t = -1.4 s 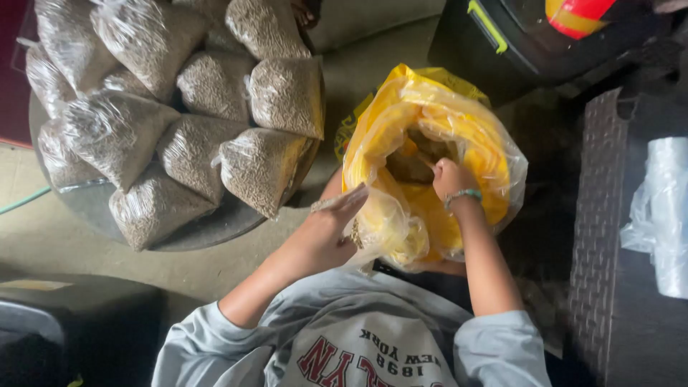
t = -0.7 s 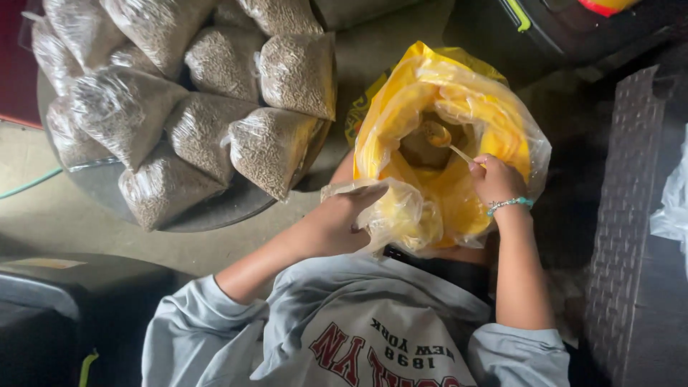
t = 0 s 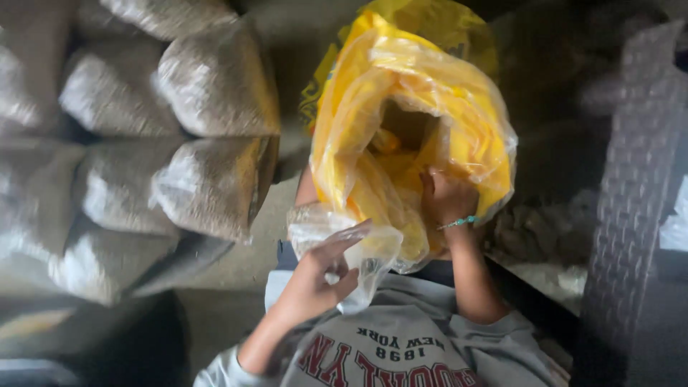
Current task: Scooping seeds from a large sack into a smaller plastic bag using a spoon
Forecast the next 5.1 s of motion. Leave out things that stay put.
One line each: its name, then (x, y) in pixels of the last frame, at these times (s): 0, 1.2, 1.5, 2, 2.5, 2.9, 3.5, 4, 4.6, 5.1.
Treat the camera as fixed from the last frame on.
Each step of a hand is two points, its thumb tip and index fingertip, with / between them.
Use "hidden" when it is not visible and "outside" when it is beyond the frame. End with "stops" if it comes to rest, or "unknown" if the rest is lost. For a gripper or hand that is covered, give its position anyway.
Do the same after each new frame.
gold metal spoon: (393, 145) (429, 241) (395, 317) (380, 187) (383, 182) (385, 178) (395, 289) (395, 273) (325, 224) (280, 233)
small clear plastic bag of seeds: (349, 247) (341, 305) (351, 334) (328, 337) (318, 328) (333, 331) (326, 340) (327, 342) (300, 334) (292, 321)
left hand: (352, 277)/(368, 231) (327, 321)/(328, 253) (335, 356)/(335, 283) (315, 379)/(317, 310) (313, 369)/(313, 303) (313, 364)/(303, 287) (314, 362)/(303, 287) (313, 364)/(311, 293) (290, 347)/(273, 303) (268, 337)/(251, 297)
right hand: (425, 175)/(432, 174) (475, 283)/(483, 268) (466, 348)/(469, 346) (411, 191)/(415, 186) (374, 163)/(377, 157) (408, 197)/(412, 197) (458, 328)/(458, 318) (456, 315)/(458, 302) (344, 285)/(347, 258) (321, 295)/(314, 260)

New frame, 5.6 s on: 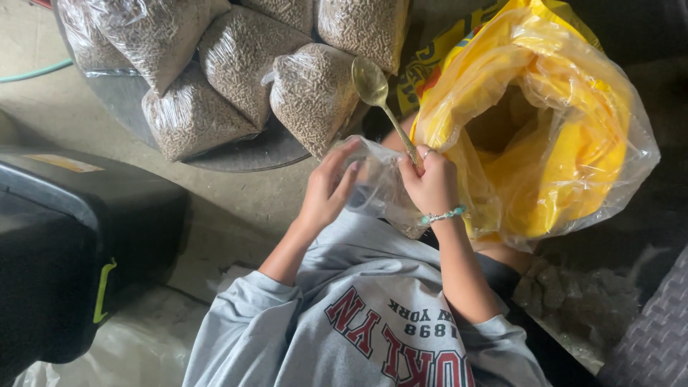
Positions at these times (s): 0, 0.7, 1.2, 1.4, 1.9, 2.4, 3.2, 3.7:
gold metal spoon: (386, 109) (377, 110) (380, 102) (373, 103) (381, 94) (384, 90) (361, 100) (374, 101)
small clear plastic bag of seeds: (378, 185) (376, 180) (367, 178) (363, 171) (363, 175) (362, 175) (354, 172) (364, 175)
left hand: (357, 166)/(360, 142) (359, 180)/(356, 141) (345, 188)/(340, 133) (348, 189)/(343, 133) (347, 195)/(341, 133) (350, 197)/(337, 132) (351, 196)/(338, 137) (351, 200)/(346, 141)
right hand: (401, 158)/(413, 170) (394, 163)/(399, 153) (385, 165)/(398, 155) (372, 170)/(389, 157) (378, 165)/(397, 148) (379, 165)/(400, 146) (342, 182)/(384, 159) (358, 186)/(384, 165)

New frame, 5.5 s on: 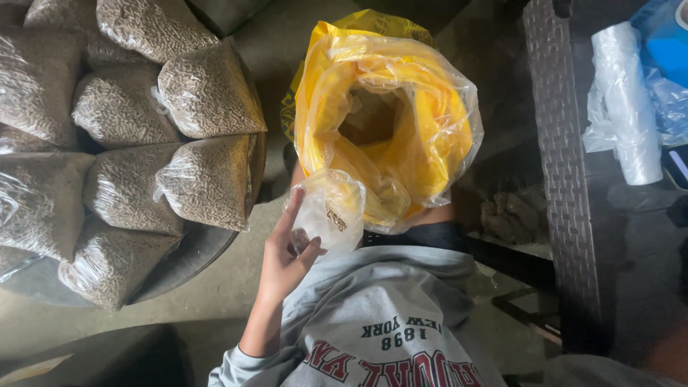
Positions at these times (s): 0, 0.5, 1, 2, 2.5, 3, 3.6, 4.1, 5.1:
gold metal spoon: hidden hidden hidden hidden (384, 148) (374, 202) (371, 142) (372, 152) (375, 181)
small clear plastic bag of seeds: (328, 215) (330, 215) (322, 219) (299, 229) (316, 224) (312, 227) (312, 232) (306, 227) (320, 228)
left hand: (317, 239)/(297, 178) (318, 239)/(298, 178) (311, 252)/(291, 192) (293, 273)/(270, 205) (299, 250)/(279, 182) (309, 248)/(282, 180) (306, 262)/(274, 195) (304, 261)/(275, 197) (316, 251)/(283, 183)

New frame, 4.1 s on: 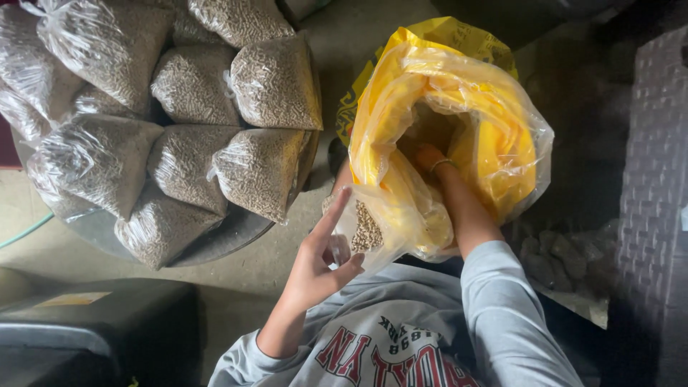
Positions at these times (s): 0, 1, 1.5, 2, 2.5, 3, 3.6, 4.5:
gold metal spoon: (438, 156) (444, 192) (468, 165) (450, 148) (437, 135) (471, 163) (444, 173) hidden
small clear plastic bag of seeds: (369, 226) (386, 231) (378, 226) (359, 228) (361, 234) (361, 233) (363, 236) (364, 228)
left hand: (360, 260)/(343, 190) (377, 253)/(358, 179) (358, 260)/(343, 188) (363, 248)/(367, 224) (351, 256)/(366, 239) (344, 250)/(323, 193) (349, 269)/(334, 200) (360, 260)/(345, 200)
right hand: (414, 152)/(415, 149) (482, 245)/(471, 223) (503, 207)/(498, 198) (426, 148)/(428, 146) (455, 159)/(452, 156) (494, 209)/(479, 193) (484, 226)/(476, 212) (441, 132)/(448, 126)

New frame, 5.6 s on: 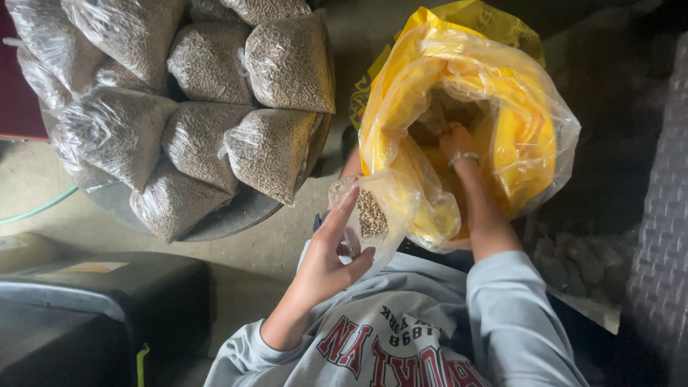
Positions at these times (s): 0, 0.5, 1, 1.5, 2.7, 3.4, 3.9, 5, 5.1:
gold metal spoon: (435, 121) (472, 143) (469, 166) (438, 192) (433, 117) (467, 145) (448, 164) (445, 114) (451, 113)
small clear plastic bag of seeds: (374, 215) (378, 222) (372, 225) (372, 216) (383, 197) (372, 214) (366, 215) (372, 214) (373, 212)
left hand: (366, 251)/(354, 186) (376, 255)/(356, 187) (371, 249)/(350, 177) (358, 252)/(344, 180) (373, 232)/(366, 162) (362, 235)/(341, 168) (353, 242)/(331, 174) (368, 242)/(351, 181) (370, 242)/(353, 180)
right hand: (447, 133)/(443, 134) (484, 179)/(469, 176) (486, 216)/(469, 204) (481, 261)/(474, 234) (442, 133)/(437, 135) (491, 193)/(474, 184) (489, 212)/(479, 196) (455, 125)/(448, 127) (458, 128)/(453, 128)

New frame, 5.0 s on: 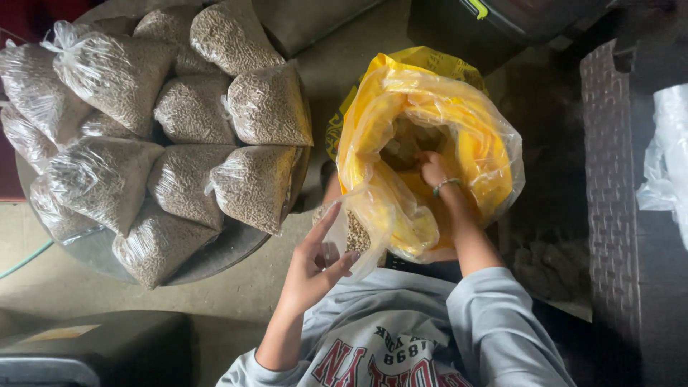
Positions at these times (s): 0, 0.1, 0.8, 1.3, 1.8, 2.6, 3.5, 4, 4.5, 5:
gold metal spoon: (412, 148) (417, 146) (438, 162) (380, 221) (411, 153) (402, 150) (404, 137) (407, 142) (411, 148) (415, 197)
small clear plastic bag of seeds: (357, 231) (357, 230) (354, 238) (343, 236) (350, 229) (349, 228) (353, 228) (349, 231) (350, 230) (343, 233)
left hand: (355, 257)/(335, 204) (357, 257)/(337, 203) (350, 258)/(324, 202) (339, 253)/(312, 192) (341, 257)/(320, 200) (348, 254)/(328, 195) (347, 258)/(322, 197) (343, 259)/(319, 200) (345, 260)/(321, 198) (345, 253)/(314, 188)
right hand: (422, 157)/(417, 159) (424, 158)/(420, 160) (461, 197)/(452, 183) (439, 258)/(420, 238) (427, 167)/(430, 158) (411, 161)/(403, 158) (413, 151)/(406, 153) (402, 167)/(401, 164) (419, 170)/(413, 173) (441, 247)/(424, 240)

